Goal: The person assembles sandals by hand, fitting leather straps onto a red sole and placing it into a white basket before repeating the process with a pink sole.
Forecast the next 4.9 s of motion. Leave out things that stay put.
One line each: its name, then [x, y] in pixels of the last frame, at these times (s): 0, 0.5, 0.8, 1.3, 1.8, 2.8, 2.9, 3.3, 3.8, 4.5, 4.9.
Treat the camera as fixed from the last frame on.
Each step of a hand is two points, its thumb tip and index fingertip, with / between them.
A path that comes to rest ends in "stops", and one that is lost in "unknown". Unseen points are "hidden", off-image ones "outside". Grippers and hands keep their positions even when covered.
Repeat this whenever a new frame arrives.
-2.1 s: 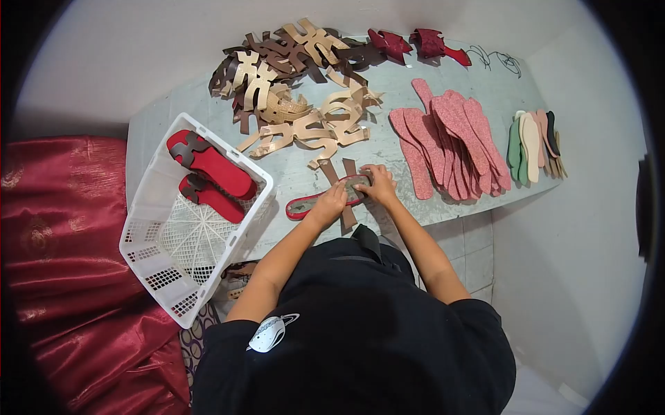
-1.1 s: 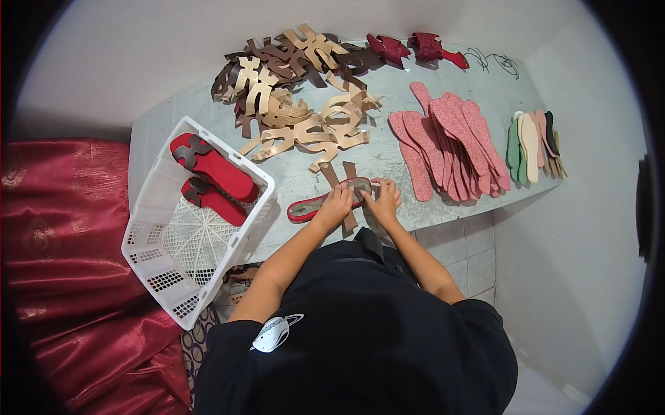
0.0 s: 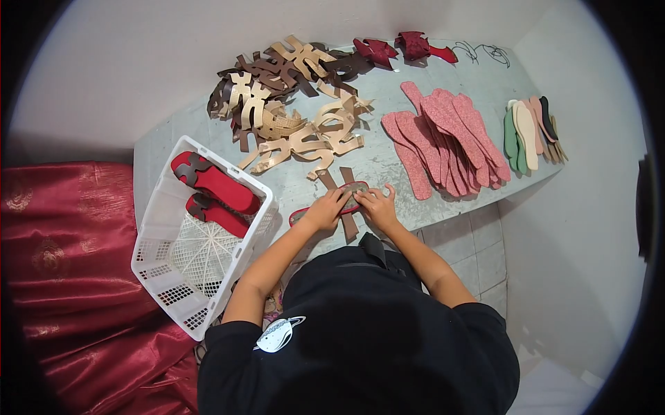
left hand: [338, 214]/[348, 189] [343, 180]/[344, 163] [349, 182]/[344, 168] [349, 174]/[343, 171] [355, 191]/[351, 189] [348, 202]/[354, 191] [348, 203]/[355, 190] [320, 197]/[319, 184] [329, 183]/[316, 179] [334, 187]/[332, 188] [336, 197]/[342, 191]

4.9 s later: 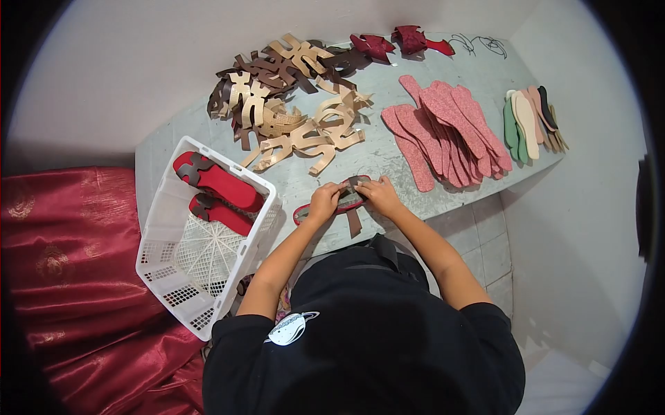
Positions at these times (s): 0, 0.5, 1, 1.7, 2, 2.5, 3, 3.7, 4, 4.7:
left hand: [339, 191]/[344, 185] [342, 199]/[346, 191] [340, 218]/[347, 197] [352, 223]/[347, 197] [350, 214]/[348, 197] [352, 208]/[351, 200] [351, 205]/[346, 203] [355, 208]/[344, 193] [354, 205]/[329, 182] [350, 204]/[331, 186]

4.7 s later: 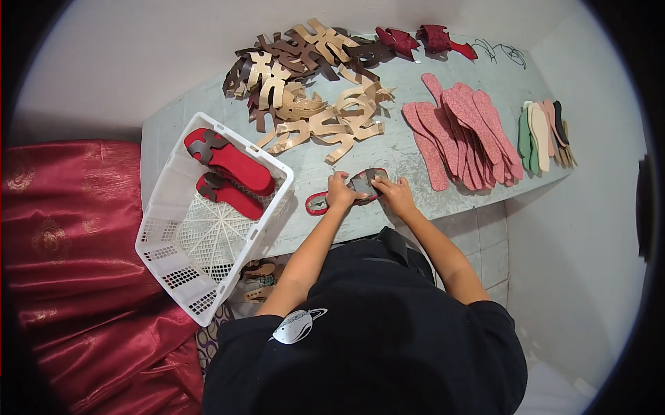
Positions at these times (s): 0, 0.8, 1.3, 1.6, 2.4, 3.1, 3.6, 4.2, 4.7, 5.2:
red sandal with brown strap: [347, 193] [348, 192] [347, 191] [344, 195] [338, 193] [293, 190] [240, 203] [208, 203] [227, 197] [228, 196]
left hand: [364, 196]/[346, 176] [366, 198]/[358, 185] [368, 205]/[364, 187] [355, 199]/[357, 186] [338, 180]/[329, 166] [292, 169]/[281, 155] [235, 182]/[224, 172] [189, 195]/[184, 195] [211, 187]/[205, 190] [213, 185]/[204, 190]
right hand: [383, 195]/[373, 181] [383, 197]/[373, 181] [382, 194]/[373, 180] [375, 203]/[375, 188] [351, 172]/[352, 144] [299, 161]/[305, 118] [249, 170]/[247, 134] [234, 191]/[226, 179] [244, 195]/[231, 183] [246, 197]/[233, 185]

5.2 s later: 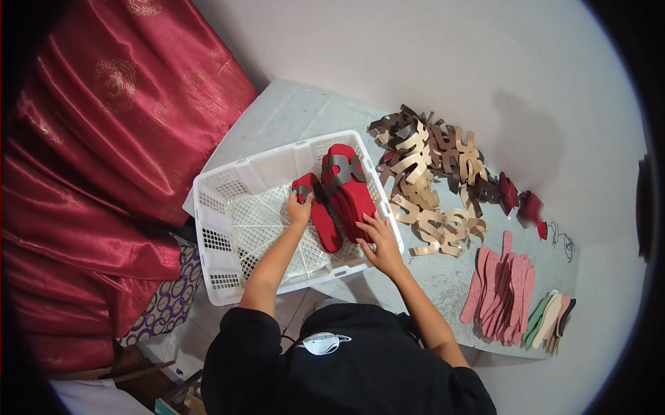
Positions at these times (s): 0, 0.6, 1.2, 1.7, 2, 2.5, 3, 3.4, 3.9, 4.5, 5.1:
left hand: [311, 194]/[297, 190] [311, 195]/[283, 198] [313, 194]/[291, 200] [311, 195]/[295, 196] [312, 196]/[300, 196] [310, 202]/[299, 195] [309, 206]/[300, 198] [300, 194]/[293, 191] [386, 193]/[378, 181] [458, 297]/[466, 285] [449, 301]/[456, 290]
right hand: [361, 241]/[359, 225] [361, 243]/[359, 226] [349, 251]/[346, 239] [321, 253]/[329, 247] [321, 254]/[329, 247] [321, 255]/[329, 246] [321, 254]/[330, 248] [329, 241]/[325, 232] [424, 249]/[422, 241] [469, 306]/[475, 301] [458, 310]/[477, 307]

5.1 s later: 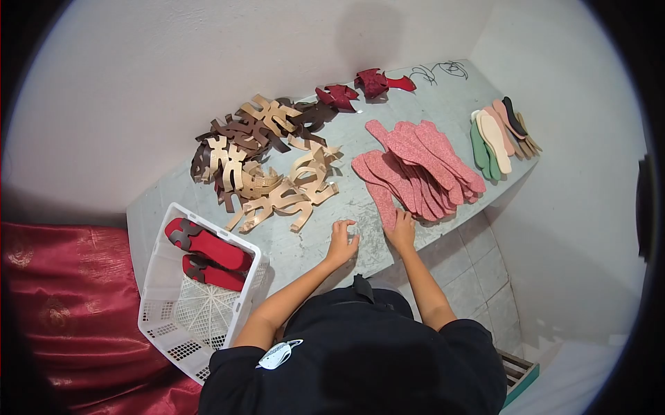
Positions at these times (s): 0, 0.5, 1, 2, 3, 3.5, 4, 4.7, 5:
pink patterned sole: [381, 201] [370, 196] [352, 208] [244, 197] [243, 194] [244, 196] [252, 197] [255, 207] [258, 206]
dark brown H-shaped leather strap: hidden hidden hidden hidden [266, 154] [278, 130] [296, 131] [322, 219] [320, 224]
left hand: [357, 237]/[352, 222] [346, 230]/[338, 218] [337, 219]/[327, 217] [243, 207]/[236, 199] [244, 207]/[231, 198] [242, 206]/[230, 197] [247, 206]/[238, 195] [249, 214]/[244, 202] [251, 213]/[245, 201]
right hand: [384, 229]/[399, 209] [362, 224]/[381, 203] [340, 242]/[360, 216] [309, 210]/[308, 186] [267, 165]/[268, 158] [282, 115]/[275, 114] [301, 102]/[296, 97] [339, 204]/[331, 201] [325, 223]/[311, 218]

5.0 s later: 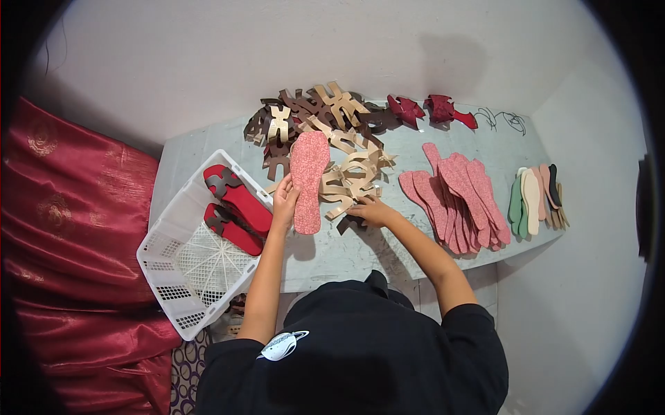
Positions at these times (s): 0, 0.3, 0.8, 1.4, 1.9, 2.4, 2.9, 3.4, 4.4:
pink patterned sole: [308, 181] [306, 181] [318, 193] [337, 238] [340, 235] stops
dark brown H-shaped leather strap: [355, 219] [370, 213] [363, 170] [347, 209] stops
left hand: [300, 184]/[297, 172] [298, 185]/[296, 172] [311, 191]/[312, 178] [329, 240]/[334, 224] [327, 248]/[330, 228] [329, 240]/[336, 220] [335, 235]/[343, 219] [332, 231]/[340, 220] [344, 223]/[347, 215]
right hand: [360, 220]/[350, 211] [367, 222]/[371, 213] [377, 179]/[364, 164] [357, 206]/[358, 188] [379, 203]/[385, 185] [377, 223]/[370, 200] [386, 217]/[372, 202] [382, 217]/[372, 201] unknown

